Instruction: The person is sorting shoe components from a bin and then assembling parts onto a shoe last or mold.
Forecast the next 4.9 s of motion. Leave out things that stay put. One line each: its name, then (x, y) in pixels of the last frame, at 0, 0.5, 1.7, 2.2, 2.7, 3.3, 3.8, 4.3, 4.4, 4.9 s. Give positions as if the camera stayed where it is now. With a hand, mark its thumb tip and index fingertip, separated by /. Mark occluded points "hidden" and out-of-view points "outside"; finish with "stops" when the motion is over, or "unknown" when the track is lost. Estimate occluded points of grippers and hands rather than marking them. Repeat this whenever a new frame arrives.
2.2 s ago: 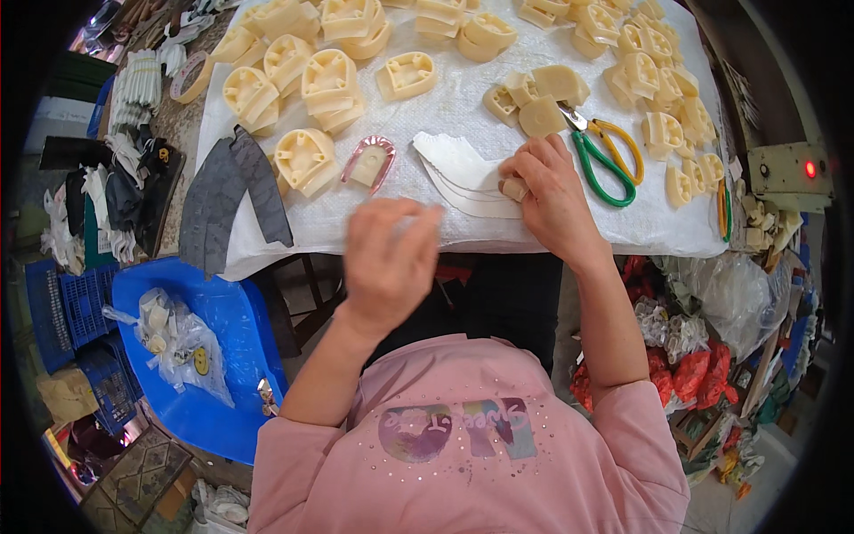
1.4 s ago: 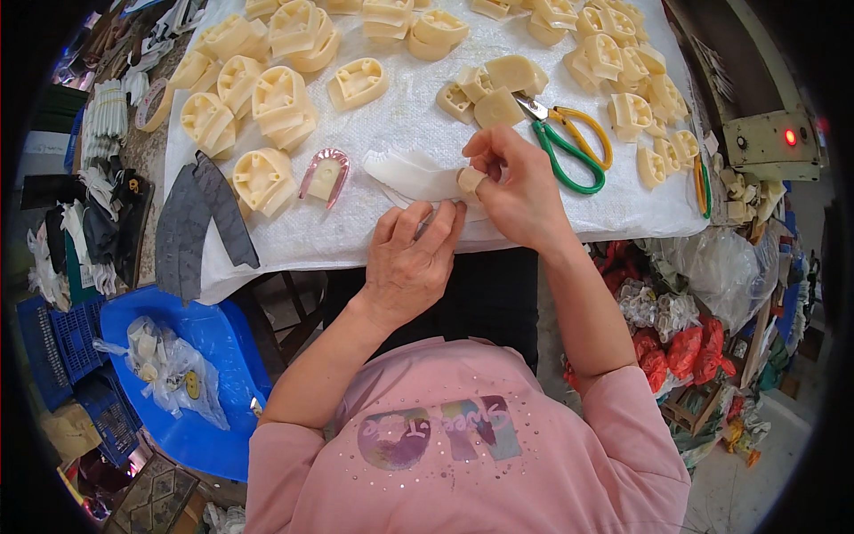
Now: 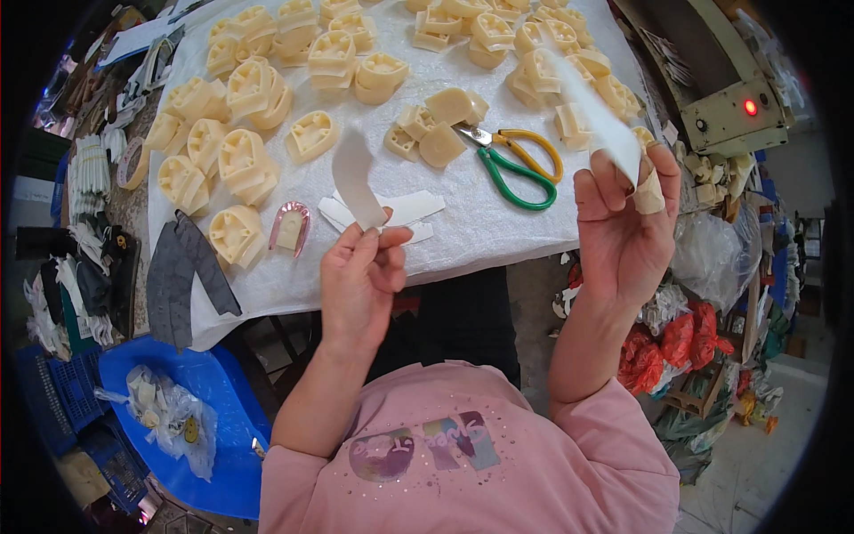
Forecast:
curved wrap strip, white with metallic pink face: (354, 179) (413, 200) (392, 114) (404, 129) (522, 233) (414, 197) (370, 252) (366, 249) (365, 246) (392, 253)
curved wrap strip, white with metallic pink face: (598, 117) (465, 187) stops
beige plastic heel block: (442, 146) (442, 146) (442, 148) (504, 137) (512, 141) (527, 208) (422, 277) (408, 254) (404, 249) (410, 244)
beige plastic heel block: (416, 121) (416, 121) hidden (450, 146) stops
left hand: (377, 228)/(392, 212) (423, 243)/(456, 234) (354, 126)/(409, 118) (394, 129)/(420, 118) (505, 227)/(520, 211) (398, 194)/(429, 179) (370, 263)/(407, 229) (356, 264)/(380, 224) (346, 259)/(363, 230) (383, 261)/(385, 239)
right hand: (645, 182)/(649, 145) (535, 195)/(521, 171) (463, 165)/(458, 138) (514, 155)/(509, 130) (529, 150)/(527, 123) (514, 229)/(540, 186) (434, 267)/(437, 258) (421, 250)/(418, 235) (427, 257)/(418, 243) (436, 266)/(422, 263)

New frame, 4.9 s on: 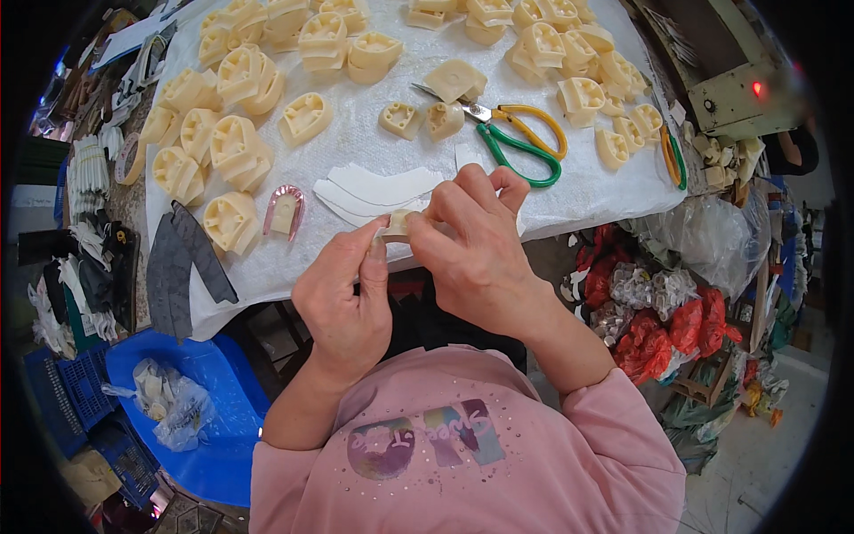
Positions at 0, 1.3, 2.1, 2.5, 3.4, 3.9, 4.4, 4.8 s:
curved wrap strip, white with metallic pink face: (387, 234) (416, 303) (423, 258) (421, 261) (426, 286) (438, 289) (414, 252) (395, 244)
beige plastic heel block: (404, 223) (417, 265) (408, 276) (414, 267) (419, 260) (426, 262) (434, 242) (404, 266)
left hand: (377, 242)/(379, 219) (397, 254)/(396, 248) (395, 292)/(398, 285) (397, 281)/(403, 278) (406, 258)/(397, 240) (428, 263)/(419, 253) (417, 292)/(409, 240) (384, 259)/(399, 207)
right hand: (434, 247)/(418, 243) (428, 282)/(402, 235) (457, 262)/(433, 252) (446, 250)/(427, 233) (436, 245)/(424, 225) (434, 250)/(437, 239) (438, 272)/(439, 193) (415, 275)/(410, 222)

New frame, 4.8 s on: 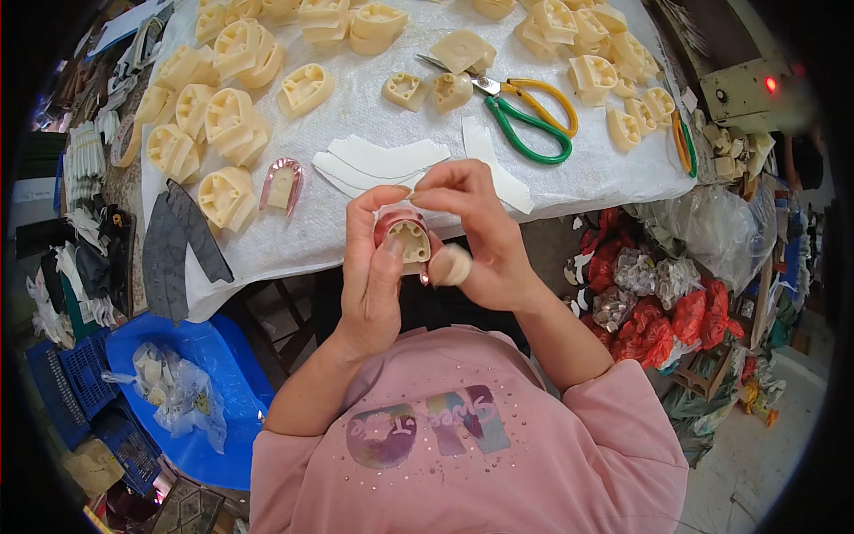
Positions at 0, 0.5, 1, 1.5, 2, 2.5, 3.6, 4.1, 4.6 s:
curved wrap strip, white with metallic pink face: (398, 218) (406, 236) (394, 223) (416, 245) (413, 262) (430, 201) (286, 157) (285, 169) (285, 169)
curved wrap strip, white with metallic pink face: (486, 158) (486, 158) (486, 158) (486, 158) (486, 158) (486, 158) (486, 158) (485, 169) (376, 158)
beige plastic heel block: (407, 242) (422, 260) (409, 234) (412, 221) (418, 236) (418, 230) (279, 178) (272, 184) (272, 184)
left hand: (386, 233)/(402, 180) (390, 243)/(396, 184) (394, 242)/(382, 173) (430, 252)/(402, 188) (428, 249)/(422, 201) (432, 234)/(400, 211) (299, 188)/(260, 164) (391, 234)/(383, 197) (364, 158)/(398, 144)
right hand: (418, 251)/(414, 194) (412, 248)/(393, 227) (417, 240)/(393, 196) (434, 215)/(421, 202) (436, 206)/(426, 207) (447, 191)/(412, 193) (501, 178)/(509, 153) (521, 189)/(517, 178) (480, 132)/(469, 99)

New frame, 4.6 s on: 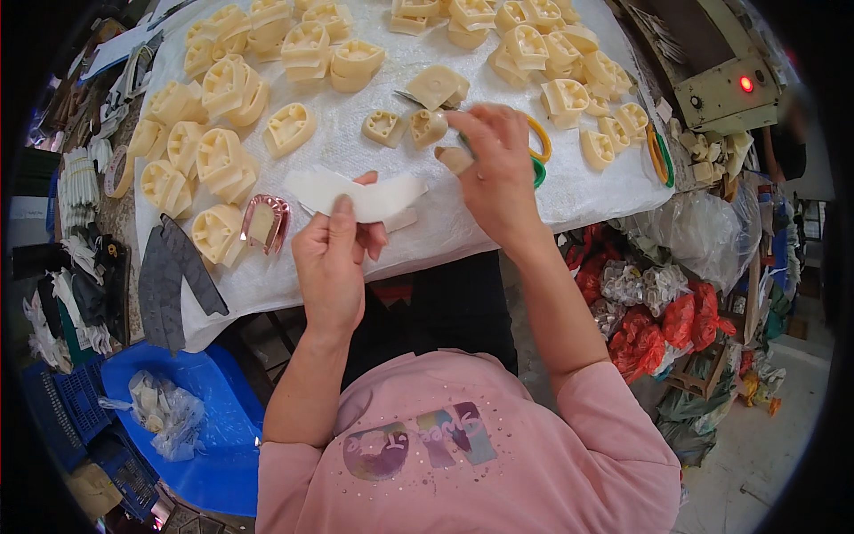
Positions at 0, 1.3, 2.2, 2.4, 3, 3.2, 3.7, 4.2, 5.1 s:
curved wrap strip, white with metallic pink face: (358, 198) (335, 239) (338, 229) (336, 222) (354, 238) (356, 248) (397, 288) (402, 304) (406, 309)
beige plastic heel block: (427, 127) (394, 262) (386, 230) (385, 220) (389, 239) (382, 246) (398, 259) (407, 269) (412, 273)
left hand: (346, 198)/(378, 181) (337, 248)/(371, 217) (351, 247)/(385, 215) (341, 236)/(381, 225) (337, 239)/(365, 236) (348, 256)/(360, 238) (362, 244)/(375, 252) (363, 249)/(380, 263) (369, 255)/(382, 266)
right hand: (456, 164)/(443, 135) (408, 254)/(411, 243) (401, 243)/(398, 217) (405, 237)/(396, 201) (412, 250)/(401, 228) (411, 270)/(398, 252) (415, 259)/(411, 246) (421, 258)/(402, 245) (425, 257)/(404, 247)

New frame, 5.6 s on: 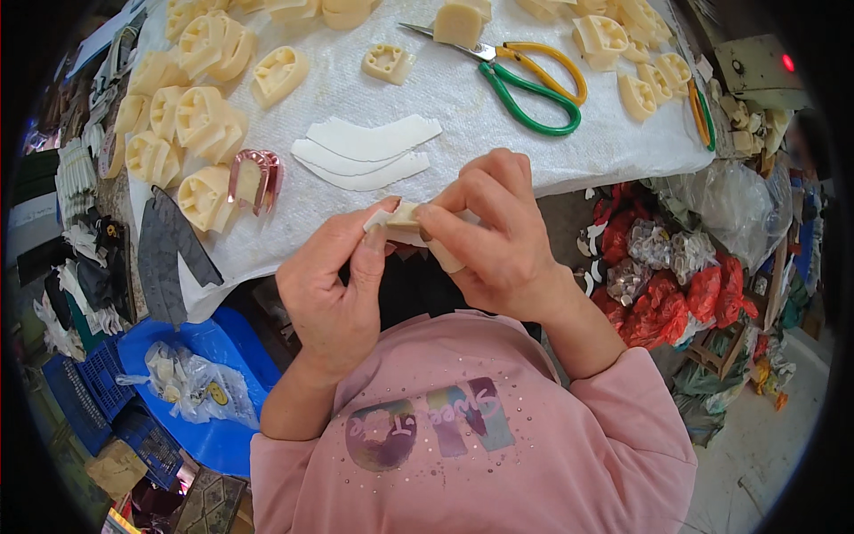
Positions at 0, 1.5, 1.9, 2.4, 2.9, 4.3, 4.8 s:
curved wrap strip, white with metallic pink face: (384, 226) (358, 173) (419, 214) (410, 213) (428, 215) (434, 246) (426, 221)
beige plastic heel block: (406, 219) (339, 213) (401, 244) (412, 230) (406, 241) (416, 212) (420, 215)
left hand: (378, 225)/(386, 201) (350, 237)/(335, 232) (392, 259)/(386, 260) (398, 250)/(401, 239) (390, 249)/(384, 252) (408, 221)/(397, 205) (416, 223)/(406, 223)
right hand: (432, 239)/(422, 216) (412, 259)/(408, 225) (465, 217)/(434, 201) (440, 227)/(416, 198) (451, 203)/(431, 205) (427, 210)/(421, 192) (437, 225)/(432, 188)

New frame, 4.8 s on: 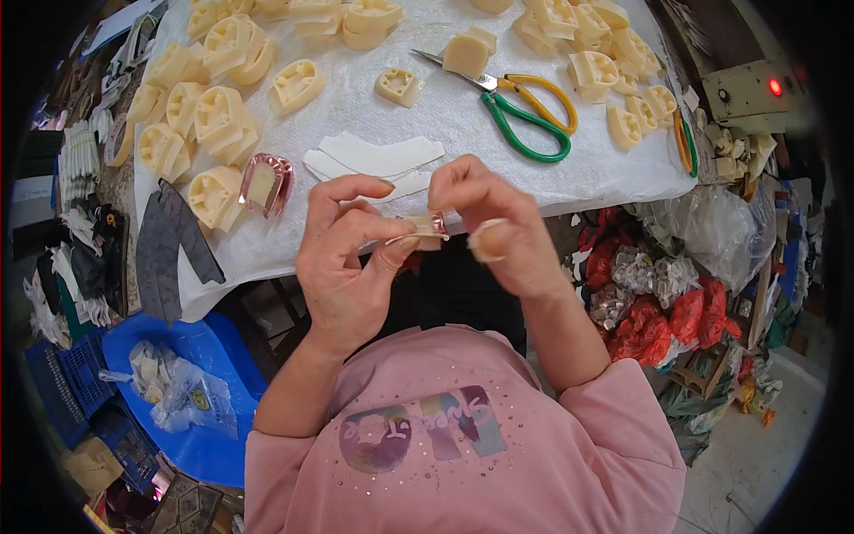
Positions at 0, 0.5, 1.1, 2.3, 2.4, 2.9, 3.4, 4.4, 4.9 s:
curved wrap strip, white with metallic pink face: (430, 232) (396, 262) (431, 298) (396, 232) (393, 214) (417, 247) (429, 268) (421, 187) (335, 138)
beige plastic heel block: (424, 227) (416, 245) (430, 278) (416, 235) (409, 226) (420, 219) (431, 243) (409, 215) (323, 164)
left hand: (420, 235)/(411, 233) (397, 232)/(417, 178) (393, 259)/(399, 189) (423, 250)/(395, 171) (416, 251)/(388, 168) (427, 246)/(409, 190) (439, 254)/(416, 217) (429, 221)/(389, 212) (339, 178)/(302, 158)
right hand: (440, 236)/(436, 203) (416, 262)/(423, 193) (403, 245)/(392, 245) (420, 206)/(390, 190) (428, 196)/(404, 175) (441, 202)/(429, 199) (442, 209)/(430, 210) (445, 190)/(411, 179) (410, 190)/(405, 155)

